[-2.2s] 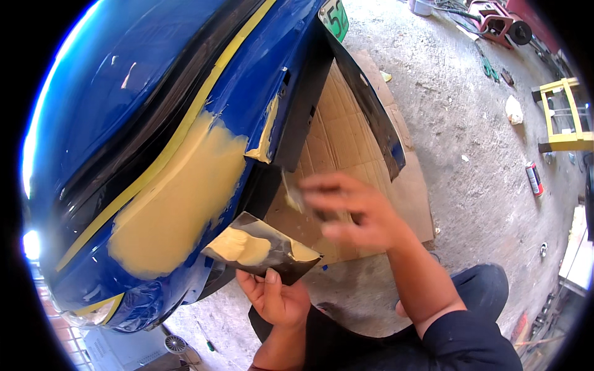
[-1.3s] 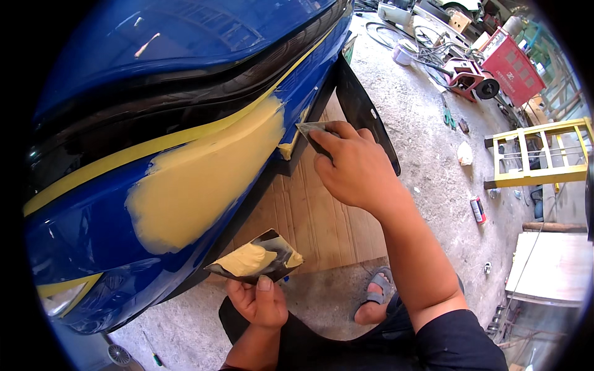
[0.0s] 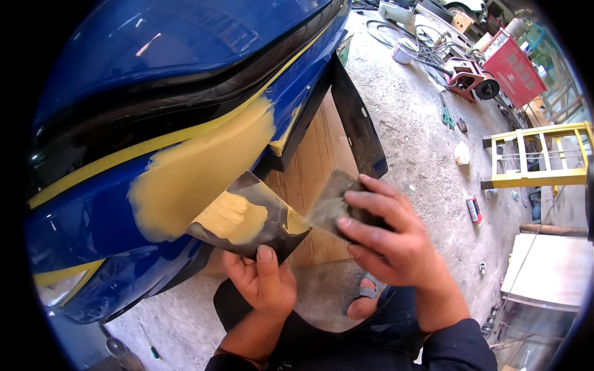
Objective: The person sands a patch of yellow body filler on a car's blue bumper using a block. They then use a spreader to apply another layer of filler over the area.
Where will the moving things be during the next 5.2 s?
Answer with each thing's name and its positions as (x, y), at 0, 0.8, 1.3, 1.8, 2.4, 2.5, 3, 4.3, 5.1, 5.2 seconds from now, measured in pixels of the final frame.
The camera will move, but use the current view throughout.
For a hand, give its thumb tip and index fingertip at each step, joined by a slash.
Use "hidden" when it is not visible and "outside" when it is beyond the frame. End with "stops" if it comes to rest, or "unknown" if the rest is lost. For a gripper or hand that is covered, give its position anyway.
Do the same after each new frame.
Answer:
metal mixing plate with yellow filler: (249, 219) (321, 224) (320, 224) (320, 224) (318, 224) (318, 224) (316, 223) stops
gray metal filler spreader: (345, 206) (294, 142) (290, 139) (291, 139) (297, 141) (296, 141) (299, 147) (304, 127) (313, 110) (315, 111)
left hand: (265, 253)/(231, 222) (314, 238)/(312, 221) (312, 236)/(310, 219) (312, 237)/(310, 219) (311, 237)/(309, 219) (311, 237)/(309, 219) (310, 237)/(307, 218) (307, 234)/(304, 217) stops
right hand: (361, 243)/(345, 222) (323, 165)/(307, 151) (316, 156)/(300, 145) (316, 156)/(301, 144) (322, 161)/(307, 148) (322, 161)/(307, 149) (322, 171)/(307, 156) (328, 143)/(314, 132) (336, 127)/(321, 116) (336, 127)/(321, 116)

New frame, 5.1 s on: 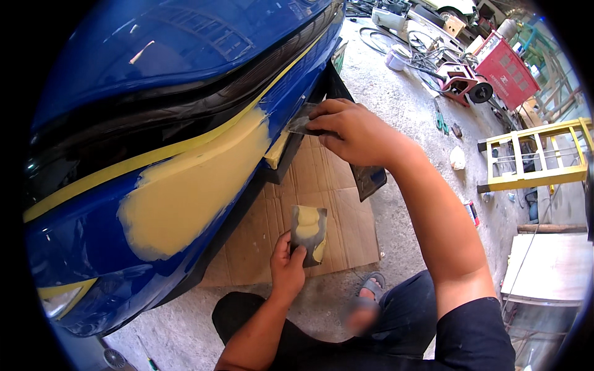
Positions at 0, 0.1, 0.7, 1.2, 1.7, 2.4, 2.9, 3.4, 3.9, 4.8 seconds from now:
metal mixing plate with yellow filler: (308, 235) (308, 234) (301, 234) (274, 228) (265, 224) (307, 227) stops
gray metal filler spreader: (305, 121) (307, 122) (311, 121) (351, 224) (329, 216) (294, 136) (286, 143) (288, 148) (297, 136) (303, 122)
left hand: (302, 248)/(298, 229) (302, 248)/(297, 229) (296, 249)/(288, 231) (281, 257)/(251, 227) (283, 259)/(253, 231) (300, 245)/(296, 227) (301, 245)/(296, 227) unknown
right hand: (329, 138)/(313, 127) (329, 137)/(313, 127) (334, 143)/(319, 129) (364, 254)/(350, 237) (352, 249)/(333, 232) (321, 153)/(305, 145) (313, 158)/(298, 153) (316, 163)/(300, 155) (322, 151)/(306, 142) (323, 140)/(309, 131)

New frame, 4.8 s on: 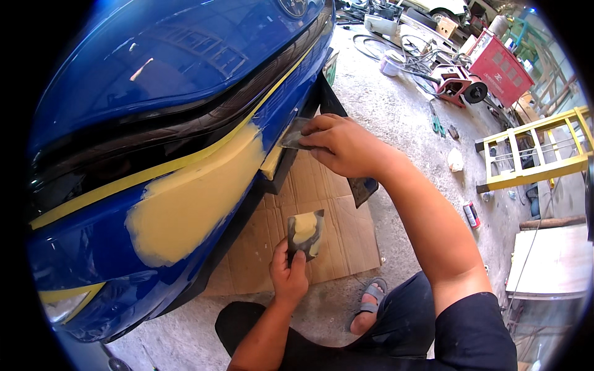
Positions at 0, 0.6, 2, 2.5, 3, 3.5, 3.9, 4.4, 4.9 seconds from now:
metal mixing plate with yellow filler: (305, 235) (299, 240) (298, 241) (301, 242) (302, 244) (298, 245) (290, 241) (296, 244) (297, 244)
gray metal filler spreader: (299, 134) (321, 213) (302, 120) (289, 142) (280, 162) (290, 194) (344, 255) (296, 154) (279, 157)
left hand: (302, 253)/(295, 236) (295, 256)/(286, 233) (292, 256)/(286, 232) (295, 257)/(290, 233) (295, 259)/(290, 235) (291, 259)/(288, 235) (282, 260)/(279, 232) (289, 259)/(285, 235) (289, 259)/(285, 235)
right hand: (318, 150)/(304, 142) (348, 240)/(331, 222) (323, 130)/(306, 122) (313, 153)/(298, 145) (310, 178)/(290, 165) (318, 226)/(298, 203) (353, 276)/(340, 260) (318, 176)/(297, 156) (306, 174)/(283, 159)

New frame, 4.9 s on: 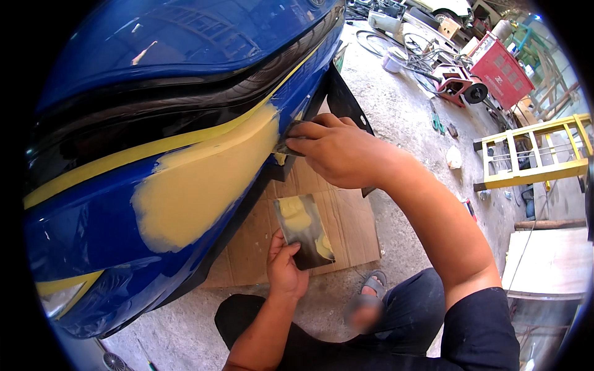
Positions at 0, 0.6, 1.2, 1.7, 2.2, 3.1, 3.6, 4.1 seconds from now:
gray metal filler spreader: (291, 141) (321, 194) (314, 125) (311, 112) (327, 178) (361, 241) (326, 168) (312, 136)
right hand: (319, 159)/(295, 144) (346, 226)/(324, 203) (338, 145)/(321, 127) (330, 120)/(314, 111) (353, 202)/(332, 181) (362, 260)/(360, 243) (331, 177)/(324, 162) (313, 159)/(314, 135)

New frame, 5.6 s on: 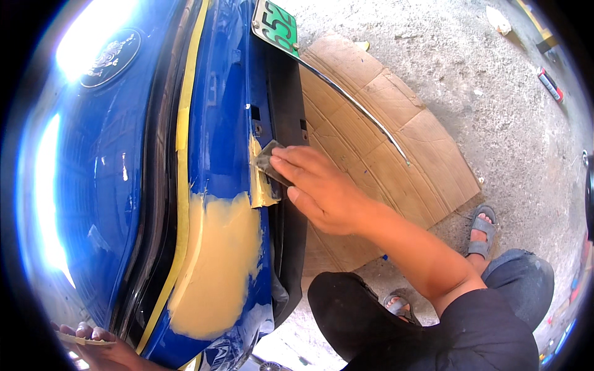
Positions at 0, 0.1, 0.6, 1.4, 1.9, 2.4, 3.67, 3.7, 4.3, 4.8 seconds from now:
metal mixing plate with yellow filler: (85, 340) (85, 340) (85, 339) (90, 323) (191, 322) (336, 267) (365, 257) (365, 258) (312, 269) (348, 240)
gray metal filler spreader: (273, 162) (267, 153) (263, 158) (286, 216) (261, 347) (290, 155) (282, 169) (283, 171) (365, 253) (279, 146)
right hand: (293, 190)/(278, 158) (291, 184)/(275, 151) (286, 187)/(272, 154) (311, 244)/(296, 214) (303, 365)/(270, 351) (300, 180)/(299, 154) (300, 200)/(294, 182) (301, 203)/(295, 185) (388, 276)/(373, 260) (304, 174)/(289, 151)

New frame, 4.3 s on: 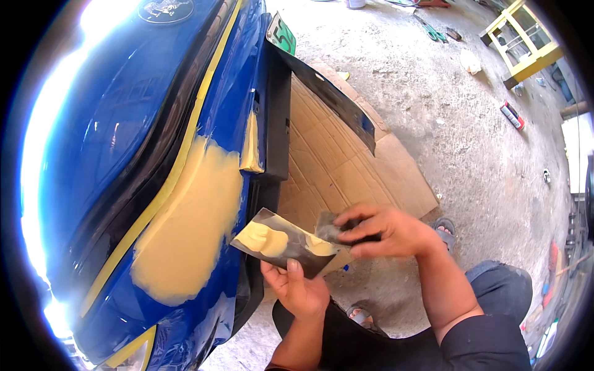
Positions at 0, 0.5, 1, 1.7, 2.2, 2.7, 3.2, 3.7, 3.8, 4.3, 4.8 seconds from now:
metal mixing plate with yellow filler: (284, 245) (315, 232) (314, 232) (305, 228) (308, 236) (306, 236) (311, 229) (318, 227) (320, 226) (314, 233) (315, 232)
gray metal filler spreader: (336, 228) (276, 120) (269, 133) (344, 202) (264, 135) (298, 188) (341, 190) (302, 185) (280, 171) (273, 156) (268, 153)
left hand: (298, 264)/(274, 242) (318, 245)/(303, 229) (316, 245)/(304, 228) (304, 240)/(294, 222) (308, 246)/(299, 232) (306, 247)/(297, 233) (308, 238)/(301, 224) (316, 236)/(309, 222) (317, 236)/(309, 222) (313, 242)/(303, 228) (315, 240)/(304, 228)
right hand: (359, 251)/(344, 235) (292, 145)/(282, 126) (288, 161)/(279, 147) (350, 220)/(340, 207) (273, 161)/(269, 139) (312, 212)/(302, 190) (349, 211)/(342, 189) (337, 170)/(320, 165) (317, 150)/(299, 151) (286, 134)/(275, 133) (282, 125)/(270, 133)

